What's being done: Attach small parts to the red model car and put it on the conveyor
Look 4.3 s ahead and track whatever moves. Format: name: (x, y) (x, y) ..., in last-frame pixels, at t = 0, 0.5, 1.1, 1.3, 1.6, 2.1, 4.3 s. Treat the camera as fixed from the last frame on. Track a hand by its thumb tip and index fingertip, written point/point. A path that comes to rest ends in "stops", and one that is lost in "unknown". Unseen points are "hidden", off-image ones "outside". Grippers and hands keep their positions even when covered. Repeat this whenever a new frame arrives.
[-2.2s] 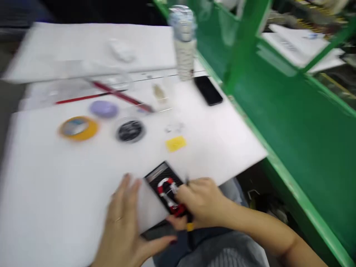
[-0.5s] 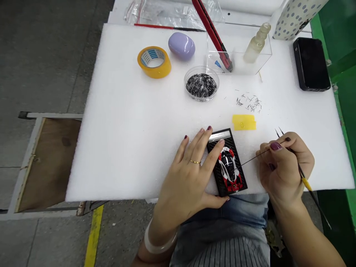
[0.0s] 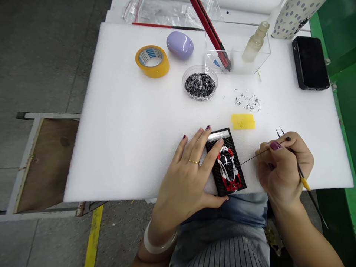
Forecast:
red and white model car on black base: (226, 163) (228, 172) (246, 179) (254, 177) (254, 175) (253, 170) hidden
black tweezers with yellow band: (302, 178) outside hidden outside (349, 61) (309, 64) hidden
thin glue needle with ball end: (265, 151) outside (273, 22) stops
left hand: (223, 194)/(221, 141) (226, 204)/(223, 151) (239, 210)/(242, 148) (246, 204)/(250, 145) (228, 166)/(244, 145) (233, 157)/(244, 147) unknown

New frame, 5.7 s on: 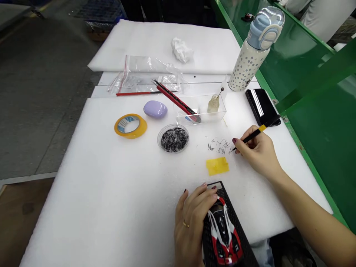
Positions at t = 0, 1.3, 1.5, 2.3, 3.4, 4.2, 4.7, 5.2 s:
red and white model car on black base: (224, 230) (225, 230) (225, 230) (229, 235) (233, 236) stops
black tweezers with yellow band: (256, 133) (258, 134) (257, 134) (256, 168) (299, 254) (291, 249) stops
left hand: (208, 218)/(216, 198) (211, 222)/(217, 198) (209, 219)/(217, 198) (210, 218)/(218, 198) (220, 232)/(219, 200) (224, 229)/(219, 201) (222, 229)/(219, 202) (226, 232)/(219, 200)
right hand: (231, 139)/(243, 142) (233, 141)/(243, 145) (231, 141)/(242, 145) (224, 172)/(237, 176) (257, 231)/(277, 247) (250, 237)/(271, 248) (253, 237)/(272, 248) (247, 235)/(270, 247)

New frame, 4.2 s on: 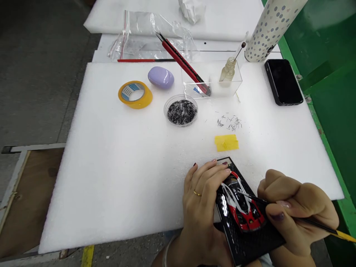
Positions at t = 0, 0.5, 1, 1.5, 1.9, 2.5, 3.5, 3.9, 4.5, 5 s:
red and white model car on black base: (244, 206) (244, 206) (243, 206) (261, 205) (285, 214) hidden hidden hidden hidden hidden
black tweezers with yellow band: (309, 220) (308, 220) (309, 220) outside (317, 223) hidden (310, 93) (300, 92) (306, 91) (317, 91)
left hand: (232, 199)/(228, 174) (230, 199)/(228, 175) (235, 201)/(229, 173) (283, 240)/(247, 177) (272, 209)/(262, 175) (239, 200)/(241, 190) (235, 193)/(232, 182) (234, 193)/(232, 182) (234, 193)/(233, 183) (235, 193)/(235, 185)
right hand: (262, 207)/(283, 218) (265, 207)/(285, 218) (257, 205)/(281, 218) (332, 205)/(298, 206) (274, 202)/(284, 201) unknown

